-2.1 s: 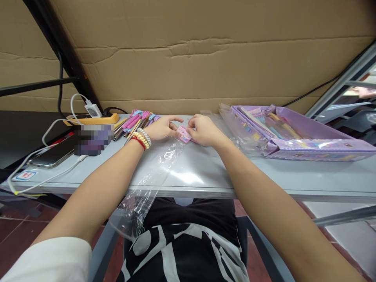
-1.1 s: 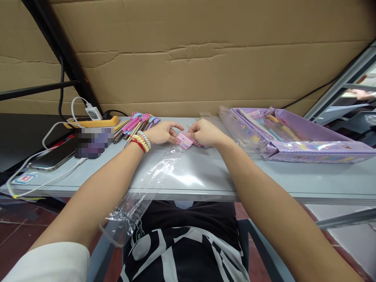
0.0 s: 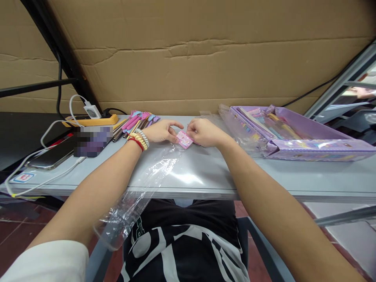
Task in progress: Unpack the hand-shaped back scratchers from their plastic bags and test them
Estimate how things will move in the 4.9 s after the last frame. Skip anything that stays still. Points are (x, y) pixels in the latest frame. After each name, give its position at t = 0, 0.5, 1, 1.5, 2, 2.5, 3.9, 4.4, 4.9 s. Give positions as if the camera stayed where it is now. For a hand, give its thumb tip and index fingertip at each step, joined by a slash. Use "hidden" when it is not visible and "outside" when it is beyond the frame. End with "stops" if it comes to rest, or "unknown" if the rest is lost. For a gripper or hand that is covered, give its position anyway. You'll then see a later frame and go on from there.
empty clear plastic bag: (141, 188) (144, 184) (148, 182) (157, 185) (183, 139) (199, 113) (224, 130) stops
small pink label card: (184, 140) (199, 128) (202, 138) stops
left hand: (180, 144)/(185, 130) (177, 143)/(181, 131) (180, 138)/(182, 126) (180, 135)/(183, 126) (159, 115)/(153, 105) (155, 100)/(147, 102) (174, 132)/(173, 130) (175, 136)/(174, 134) (176, 138)/(174, 135)
right hand: (191, 135)/(192, 139) (207, 128)/(206, 129) (198, 123)/(204, 128) (188, 135)/(196, 137) (174, 140)/(187, 118) (196, 126)/(198, 109) (284, 94)/(282, 96) unknown

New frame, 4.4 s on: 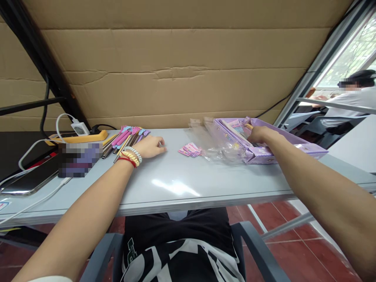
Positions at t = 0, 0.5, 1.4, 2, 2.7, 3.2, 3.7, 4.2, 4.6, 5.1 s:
clear plastic bag with pink header: hidden hidden (180, 119) (163, 152) (153, 136) (145, 128) (145, 126) (147, 126) (151, 127) (149, 133)
blue hand-shaped telescopic back scratcher: hidden hidden (181, 122) (165, 153) (153, 134) (145, 126) (146, 123) (151, 126) (156, 127) (167, 132)
light blue handle grip: hidden hidden (191, 145) (171, 169) (165, 147) (163, 136) (164, 133) (165, 136) (171, 138) (187, 136)
left hand: (166, 149)/(164, 147) (167, 150)/(164, 148) (170, 132)/(167, 137) (166, 131)/(162, 136) (147, 113)/(141, 122) (132, 109)/(128, 117) (127, 103)/(128, 116) (138, 104)/(138, 117) (137, 105)/(143, 116) (113, 112)/(117, 114)

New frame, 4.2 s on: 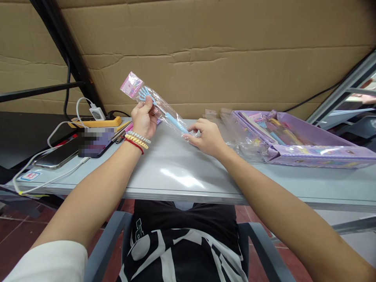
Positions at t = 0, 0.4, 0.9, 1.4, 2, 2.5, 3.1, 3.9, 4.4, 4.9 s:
clear plastic bag with pink header: (160, 110) (164, 111) (161, 120) (171, 142) (183, 170) stops
blue hand-shaped telescopic back scratcher: (163, 113) (168, 115) (180, 121) (268, 42) (200, 104) (218, 117) (199, 122) (220, 109) (240, 109) (249, 95)
light blue handle grip: (177, 125) (184, 127) (201, 126) (267, 82) (196, 131) (191, 127) (180, 129) (181, 130) (182, 131) (193, 134)
left hand: (151, 89)/(150, 103) (150, 90)/(156, 103) (126, 97)/(131, 100) unknown
right hand: (184, 136)/(187, 135) (187, 135)/(191, 136) (203, 130)/(205, 130) (259, 90)/(261, 97) (191, 132)/(194, 135) (194, 122)/(198, 125) (200, 120)/(199, 119) (235, 89)/(237, 103) (208, 110)/(212, 126) (203, 118)/(216, 124)

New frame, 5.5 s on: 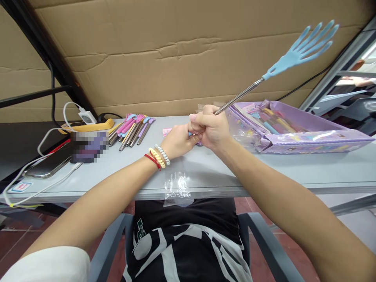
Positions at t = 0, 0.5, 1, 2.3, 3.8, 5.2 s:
blue hand-shaped telescopic back scratcher: (250, 89) (243, 91) (204, 75) (233, 81) (241, 79) (232, 89)
light blue handle grip: (189, 135) (183, 129) (179, 123) (184, 128) (183, 128) (187, 127)
left hand: (200, 135)/(198, 139) (199, 134)/(195, 137) (188, 127)/(188, 120) (203, 136)/(190, 131) (198, 138)/(195, 127) (197, 132)/(187, 118)
right hand: (190, 118)/(215, 123) (191, 114)/(213, 120) (171, 105)/(187, 101) (184, 101)/(207, 108) (188, 101)/(208, 107) (190, 100)/(210, 108)

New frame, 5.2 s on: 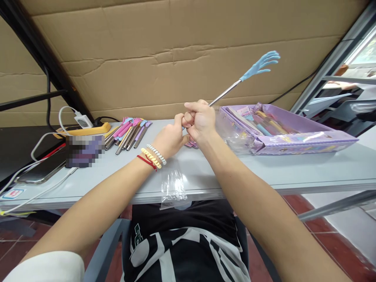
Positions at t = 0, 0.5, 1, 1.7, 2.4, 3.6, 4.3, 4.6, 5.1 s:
blue hand-shaped telescopic back scratcher: (225, 93) (227, 93) (237, 88) (234, 94) (240, 95) (272, 78) (267, 70) stops
light blue handle grip: (183, 130) hidden hidden (162, 144) hidden hidden (136, 130) (129, 126) (131, 124)
left hand: (193, 135)/(183, 122) (195, 134)/(180, 131) (199, 123)/(175, 139) (185, 132)/(177, 143) (186, 128)/(172, 138) unknown
right hand: (185, 105)/(204, 112) (189, 101)/(207, 110) (200, 88)/(218, 104) (218, 78)/(228, 103) (227, 80)/(233, 103) (237, 78)/(242, 101) (227, 81)/(237, 101) (227, 80)/(236, 101) (226, 84)/(235, 101)

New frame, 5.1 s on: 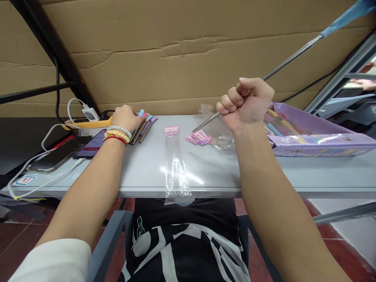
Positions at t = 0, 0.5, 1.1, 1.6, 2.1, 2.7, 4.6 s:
blue hand-shaped telescopic back scratcher: (288, 61) (286, 59) (277, 70) (224, 111) (218, 107) (204, 112) (152, 130)
light blue handle grip: (137, 118) (131, 119) (117, 145) (117, 145) (117, 145) (117, 145) hidden
left hand: (139, 121)/(136, 119) (134, 119)/(130, 118) (173, 113)/(171, 122) (177, 122)/(159, 128) (179, 122)/(162, 129) (189, 125)/(186, 131) unknown
right hand: (239, 79)/(248, 97) (236, 80)/(247, 98) (241, 69)/(237, 102) (305, 71)/(266, 89) (262, 79)/(247, 90) (233, 74)/(210, 98) (184, 93)/(186, 111)

